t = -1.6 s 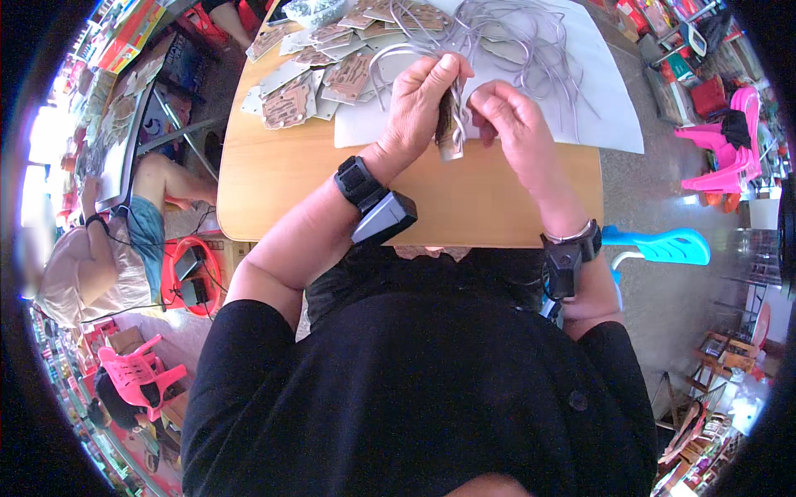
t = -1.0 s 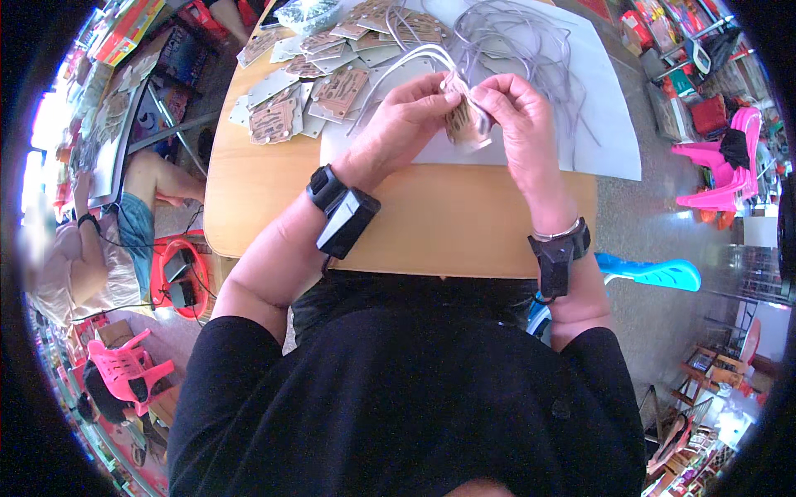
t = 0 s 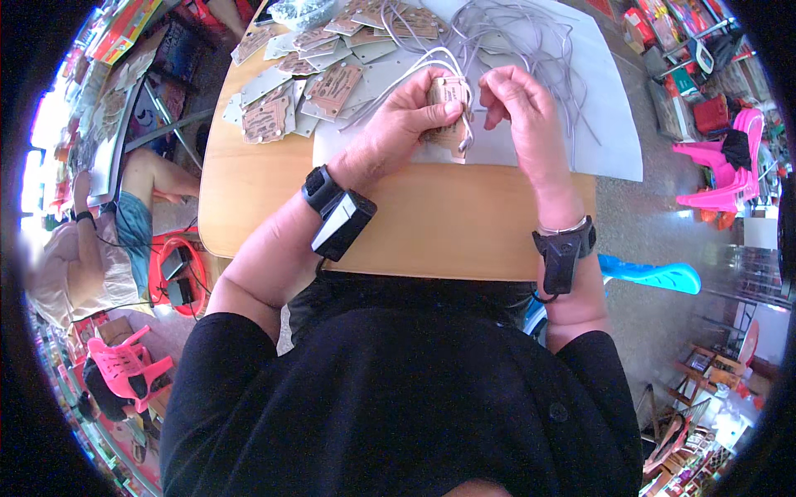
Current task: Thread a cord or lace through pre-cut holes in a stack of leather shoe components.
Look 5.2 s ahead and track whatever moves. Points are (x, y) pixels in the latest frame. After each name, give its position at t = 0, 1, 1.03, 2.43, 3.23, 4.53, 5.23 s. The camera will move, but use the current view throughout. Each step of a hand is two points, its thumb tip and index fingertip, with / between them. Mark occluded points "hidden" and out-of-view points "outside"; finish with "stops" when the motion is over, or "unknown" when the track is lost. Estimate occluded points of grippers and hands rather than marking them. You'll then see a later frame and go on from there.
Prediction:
stack of tan leather pieces: (449, 118) (447, 136) (447, 137) (455, 151) (449, 86) (425, 101) (361, 183)
pale lavender cord: (439, 55) (450, 69) (451, 70) (495, 54) (372, 65) (433, 89) (425, 134)
left hand: (458, 104)/(461, 84) (468, 120)/(468, 106) (469, 122)/(469, 109) (478, 147)/(474, 131) (410, 60)/(437, 63) (409, 55)/(429, 70) (415, 151)/(407, 138)
right hand: (490, 79)/(480, 88) (487, 82)/(472, 93) (485, 83)/(472, 94) (497, 75)/(486, 80) (456, 107)/(474, 101) (445, 118)/(460, 113) (435, 138)/(438, 123)

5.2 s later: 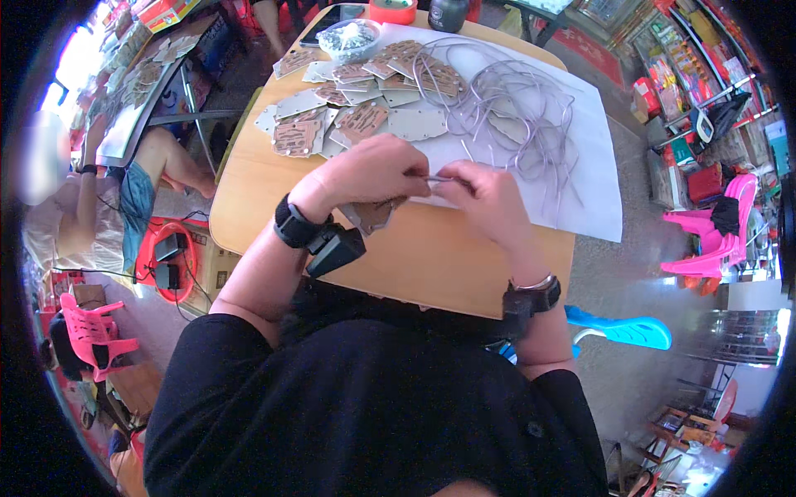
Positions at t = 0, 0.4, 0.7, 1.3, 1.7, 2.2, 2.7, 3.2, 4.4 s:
stack of tan leather pieces: (372, 211) (395, 194) (392, 212) (410, 210) (411, 208) (420, 200) (419, 191) (426, 193) (422, 198)
pale lavender cord: (434, 179) (428, 148) (432, 175) (438, 166) (445, 159) (454, 154) (443, 150) (453, 153) (465, 159)
left hand: (423, 192)/(417, 180) (421, 162)/(431, 155) (434, 193)/(424, 179) (439, 179)/(435, 180) (441, 169)/(440, 160) (448, 166)/(452, 165) (443, 154)/(444, 149) (444, 153)/(453, 151) (456, 156)/(455, 159)
right hand: (442, 184)/(446, 172) (449, 172)/(448, 165) (441, 174)/(441, 166) (445, 168)/(445, 164) (455, 164)/(452, 158) (473, 151)/(470, 147) (455, 163)/(455, 160) (465, 159)/(468, 155) (473, 162)/(480, 160)

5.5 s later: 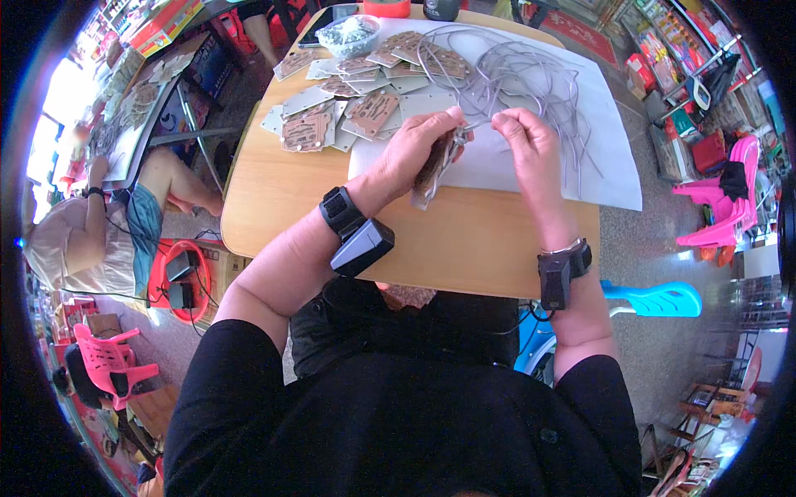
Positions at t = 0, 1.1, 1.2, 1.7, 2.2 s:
stack of tan leather pieces: (435, 165) (471, 222) (468, 240) (467, 164) (446, 143)
pale lavender cord: (479, 125) (505, 175) (506, 185) (455, 108) (400, 86)
left hand: (458, 115)/(465, 135) (501, 178)/(505, 202) (504, 197)/(505, 222) (455, 118)/(478, 127) (422, 95)/(441, 99)
right hand: (500, 116)/(496, 129) (529, 108)/(512, 112) (513, 108)/(500, 116) (514, 109)/(486, 110) (463, 153)/(479, 156)

